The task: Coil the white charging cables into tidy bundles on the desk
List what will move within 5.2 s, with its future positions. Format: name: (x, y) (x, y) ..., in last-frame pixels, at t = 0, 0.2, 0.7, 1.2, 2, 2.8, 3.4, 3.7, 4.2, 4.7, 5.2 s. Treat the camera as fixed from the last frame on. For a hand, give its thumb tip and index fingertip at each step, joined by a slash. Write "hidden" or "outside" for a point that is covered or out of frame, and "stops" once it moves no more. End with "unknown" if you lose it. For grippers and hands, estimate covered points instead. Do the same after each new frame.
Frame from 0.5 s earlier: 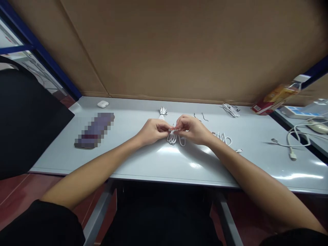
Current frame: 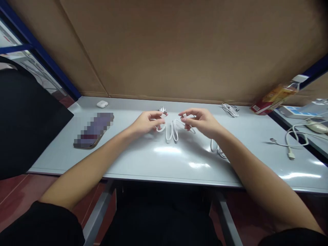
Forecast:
white charging cable: (173, 131) (173, 131) (173, 131) (174, 131) (174, 129) (176, 135) (178, 136) (174, 129) (172, 122) (169, 122) (172, 119)
black twist tie: (196, 116) (196, 116) (196, 116) (196, 116) (196, 116) (196, 116) (196, 116) (195, 117) (194, 117) (167, 123) (169, 123)
right hand: (181, 120)/(180, 117) (197, 117)/(195, 113) (203, 122)/(198, 118) (187, 127)/(186, 127) (177, 135)/(170, 121) (175, 138)/(183, 140) (177, 142)/(190, 142) (190, 120)/(194, 124) (199, 121)/(201, 124) (175, 127)/(174, 131) (169, 128)/(175, 126)

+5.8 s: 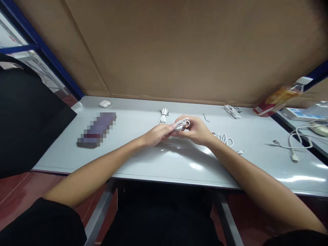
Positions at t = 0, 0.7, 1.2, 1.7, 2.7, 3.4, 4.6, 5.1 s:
left hand: (177, 124)/(170, 137) (178, 125)/(178, 127) (178, 128)/(177, 125) (178, 125)/(173, 124) (177, 125)/(180, 126) (178, 126)/(180, 128) (174, 125)/(175, 114) (175, 123)/(173, 110)
right hand: (172, 136)/(175, 129) (173, 132)/(175, 133) (176, 130)/(176, 132) (176, 127)/(176, 130) (177, 123)/(178, 131) (177, 122)/(183, 126) (177, 125)/(178, 131) (178, 126)/(178, 130)

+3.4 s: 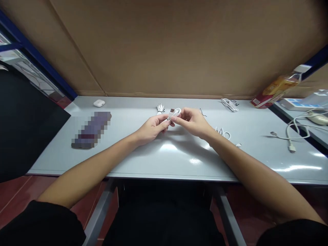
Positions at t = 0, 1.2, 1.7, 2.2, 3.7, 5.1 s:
white charging cable: (173, 116) (167, 120) (168, 123) (169, 121) (173, 121) (166, 112)
white charging cable: (223, 135) (223, 135) (223, 135) (223, 135) (223, 135) (175, 139)
black twist tie: hidden (169, 120) (169, 120) (169, 120) (173, 121) (166, 112)
left hand: (173, 122)/(175, 125) (169, 121)/(170, 110) (170, 119)/(167, 106) (172, 127)/(170, 135) (173, 130)/(174, 130) (172, 133)/(174, 130)
right hand: (171, 118)/(178, 122) (172, 121)/(173, 127) (172, 122)/(173, 126) (175, 121)/(175, 126) (179, 125)/(178, 127) (177, 130)/(173, 123)

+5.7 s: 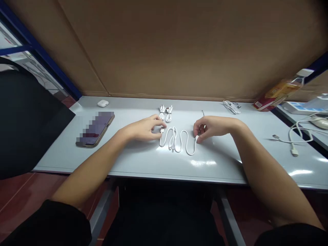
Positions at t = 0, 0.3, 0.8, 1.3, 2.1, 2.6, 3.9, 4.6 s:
white charging cable: (177, 140) (175, 138) (176, 135) stops
left hand: (164, 136)/(167, 130) (164, 137)/(160, 128) (170, 130)/(170, 124) (173, 133)/(173, 131) (152, 118)/(152, 115) (152, 124)/(153, 121) (174, 135)/(170, 140) (176, 137)/(173, 137)
right hand: (197, 143)/(197, 137) (198, 131)/(196, 125) (188, 128)/(186, 128) (181, 134)/(176, 134) (203, 122)/(198, 117) (208, 131)/(203, 126) (175, 139)/(172, 131) (175, 139)/(182, 138)

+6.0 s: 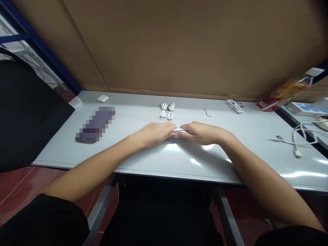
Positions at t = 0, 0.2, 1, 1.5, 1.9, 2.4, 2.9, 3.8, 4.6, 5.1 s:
white charging cable: (178, 131) (180, 134) (174, 121) (171, 117) (172, 117) (179, 125) (178, 117) (176, 116) (176, 119) (174, 114)
black twist tie: (207, 113) (207, 113) (206, 113) (170, 118) (171, 119) hidden hidden hidden hidden hidden
left hand: (176, 134)/(169, 137) (177, 137)/(172, 138) (171, 125)/(163, 130) (166, 119)/(165, 128) (171, 113)/(166, 127) (179, 124)/(166, 134) (176, 115)/(169, 129) (174, 114)/(172, 118) (177, 121)/(180, 127) (176, 115)/(174, 123)
right hand: (175, 135)/(189, 140) (177, 138)/(187, 144) (208, 117)/(211, 119) (172, 120)/(173, 125) (172, 123)/(176, 119) (175, 135)/(169, 115) (172, 127)/(172, 123) (171, 120)/(174, 126) (174, 119)/(189, 125) (172, 121)/(178, 123)

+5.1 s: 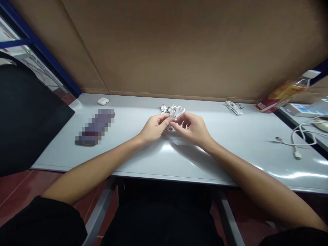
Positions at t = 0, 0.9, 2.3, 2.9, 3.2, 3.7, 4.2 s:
left hand: (176, 117)/(174, 126) (176, 118)/(177, 115) stops

